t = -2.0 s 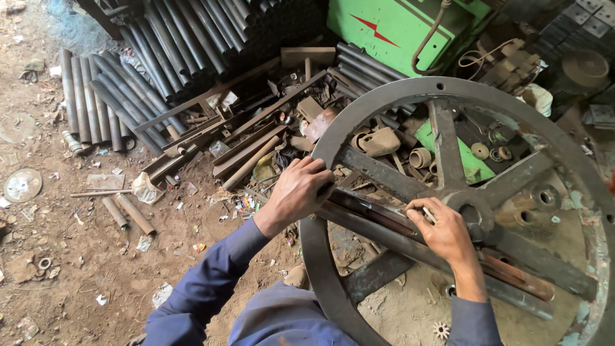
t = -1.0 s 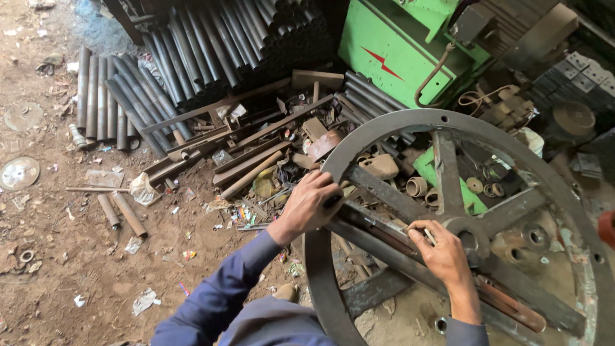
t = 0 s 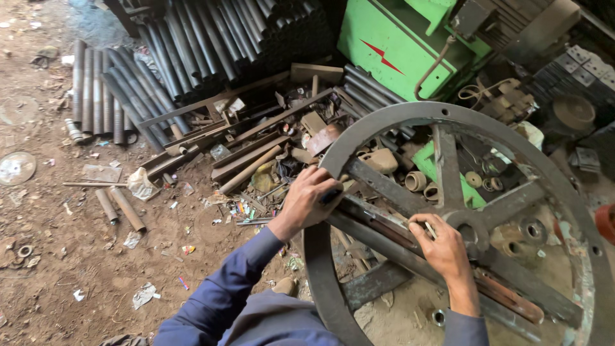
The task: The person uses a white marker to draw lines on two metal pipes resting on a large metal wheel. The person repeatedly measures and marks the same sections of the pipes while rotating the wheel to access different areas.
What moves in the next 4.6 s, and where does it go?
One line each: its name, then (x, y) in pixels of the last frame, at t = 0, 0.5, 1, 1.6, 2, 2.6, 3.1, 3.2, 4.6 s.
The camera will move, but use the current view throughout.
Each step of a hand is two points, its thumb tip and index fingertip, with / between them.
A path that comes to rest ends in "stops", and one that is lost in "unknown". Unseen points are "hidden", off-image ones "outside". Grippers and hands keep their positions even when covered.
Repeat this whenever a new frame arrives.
white marker stick: (430, 230) (433, 247) (431, 242) (428, 238) (436, 237) (453, 232) (429, 242) (433, 242) (423, 241)
left hand: (339, 196)/(339, 187) (336, 210)/(342, 196) (339, 201)/(340, 191) stops
right hand: (412, 224)/(414, 219) (414, 240)/(416, 235) (411, 237)/(413, 233) (409, 235)/(411, 230) (421, 230)/(419, 226) (434, 222)/(430, 222) (409, 237)/(409, 227) stops

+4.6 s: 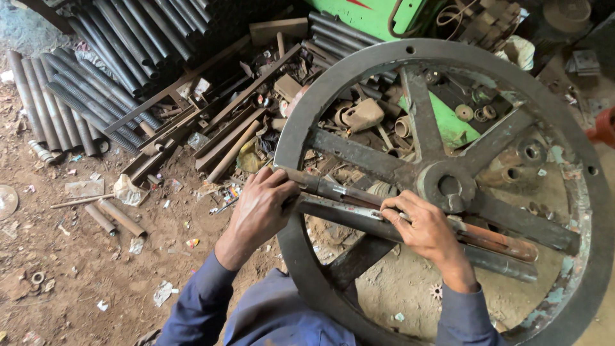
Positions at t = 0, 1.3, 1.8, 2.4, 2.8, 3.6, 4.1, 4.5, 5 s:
white marker stick: (404, 217) (407, 215) (406, 229) (374, 238) (375, 248) (373, 220) (367, 219) (360, 220) (361, 230)
small steel tape measure: (289, 202) (298, 205) (305, 201) stops
left hand: (299, 200)/(294, 195) (305, 208)/(303, 197) (302, 207)/(305, 201) (300, 206)/(309, 194) stops
right hand: (384, 213)/(386, 207) (388, 215)/(389, 205) (405, 227)/(403, 208) (376, 234)/(379, 212) (375, 235)/(379, 218) (361, 220)/(363, 212) (354, 216)/(358, 208) (348, 215)/(352, 208) (344, 229)/(346, 220)

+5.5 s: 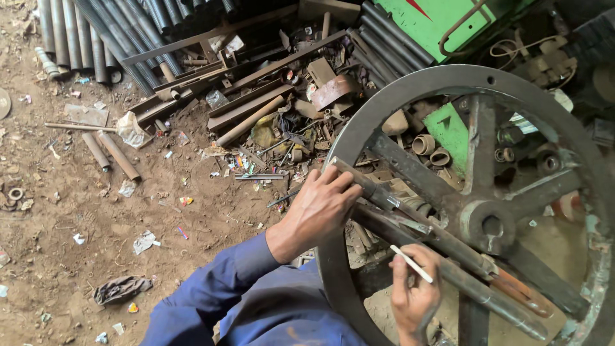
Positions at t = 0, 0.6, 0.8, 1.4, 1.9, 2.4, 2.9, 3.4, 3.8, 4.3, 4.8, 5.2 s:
white marker stick: (411, 263) (410, 231) (408, 231) (409, 234) (408, 233) (407, 232) (402, 233) (402, 238) (403, 233) (398, 235) stops
small steel tape measure: (351, 200) (337, 203) (336, 201) stops
right hand: (399, 256)/(403, 250) (399, 227)/(405, 222) (397, 227)/(405, 223) (396, 229)/(405, 225) (396, 229)/(404, 223) (395, 226)/(404, 220) (392, 227)/(401, 224) (388, 231)/(397, 228) (390, 226)/(399, 221) (386, 227)/(395, 225) (386, 229)/(396, 225) (383, 229)/(392, 227)

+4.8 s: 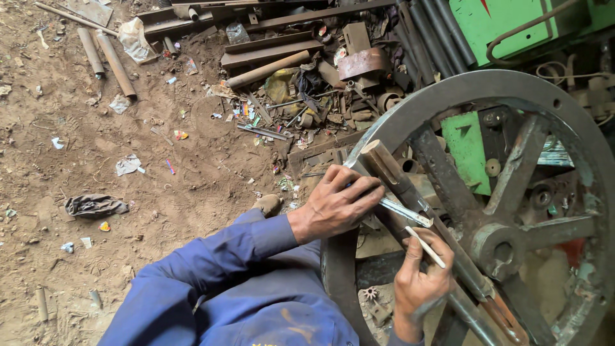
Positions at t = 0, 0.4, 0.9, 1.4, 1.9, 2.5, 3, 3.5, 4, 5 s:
white marker stick: (426, 247) (422, 247) (417, 296) (457, 285) (456, 284) (445, 291) (460, 290) (440, 308) (444, 298) (452, 280)
smooth dark grey steel pipe: (437, 272) (437, 272) (429, 270) (428, 274) (432, 276) (434, 275) (433, 274) (432, 273) (425, 272) (427, 271)
right hand: (413, 235)/(424, 234) (411, 235)/(421, 236) (410, 283)/(420, 282) (449, 276)/(454, 274) (448, 273)/(455, 274) (438, 282)/(447, 281) (451, 277)/(462, 277) (430, 289)/(444, 282) (401, 291)/(416, 272) (443, 269)/(453, 270)

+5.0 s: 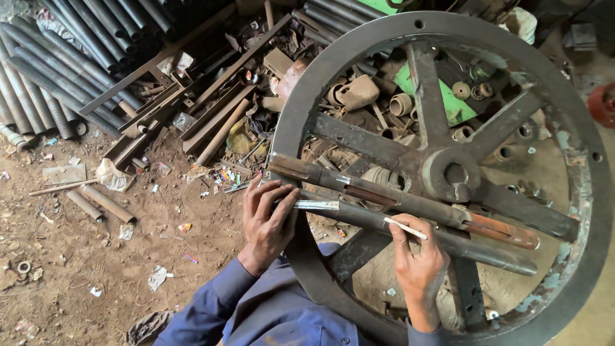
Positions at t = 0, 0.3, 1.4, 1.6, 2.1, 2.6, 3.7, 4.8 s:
white marker stick: (406, 228) (402, 233) (390, 241) (407, 232) (404, 224) (398, 233) (390, 255) (414, 226)
smooth dark grey steel pipe: (400, 228) (400, 229) (387, 217) (386, 216) (387, 218) (385, 218) (388, 218) (393, 221)
right hand: (393, 223)/(402, 219) (391, 226)/(400, 222) (381, 231)/(385, 228) (394, 223)/(403, 219) (390, 218)/(400, 214) (386, 223)/(394, 220) (390, 241)/(390, 215) (400, 222)/(406, 216)

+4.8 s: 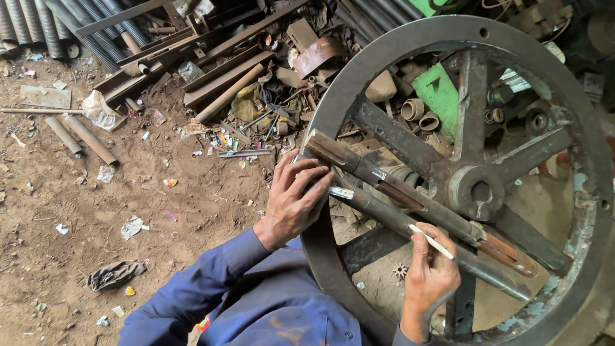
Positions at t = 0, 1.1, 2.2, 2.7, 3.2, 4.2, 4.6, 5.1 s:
white marker stick: (431, 241) (401, 276) (431, 278) (393, 259) (364, 258) (421, 235) (415, 232) (417, 239)
small steel tape measure: (313, 186) (310, 188) (305, 186) (357, 265) (341, 237) (314, 172) (312, 168) (304, 175)
smooth dark grey steel pipe: (411, 231) (406, 231) (439, 243) (409, 235) stops
left hand: (324, 191)/(332, 174) (323, 190)/(329, 174) (313, 191)/(325, 173) (360, 269)/(373, 258) (346, 237)/(343, 234) (325, 167)/(315, 167) (323, 162)/(312, 160) (314, 174)/(304, 171)
right hand: (419, 233)/(426, 229) (392, 259)/(397, 256) (421, 274)/(426, 267) (389, 255)/(385, 244) (357, 253)/(365, 236) (410, 222)/(414, 220) (408, 220)/(412, 219) (403, 225)/(407, 220)

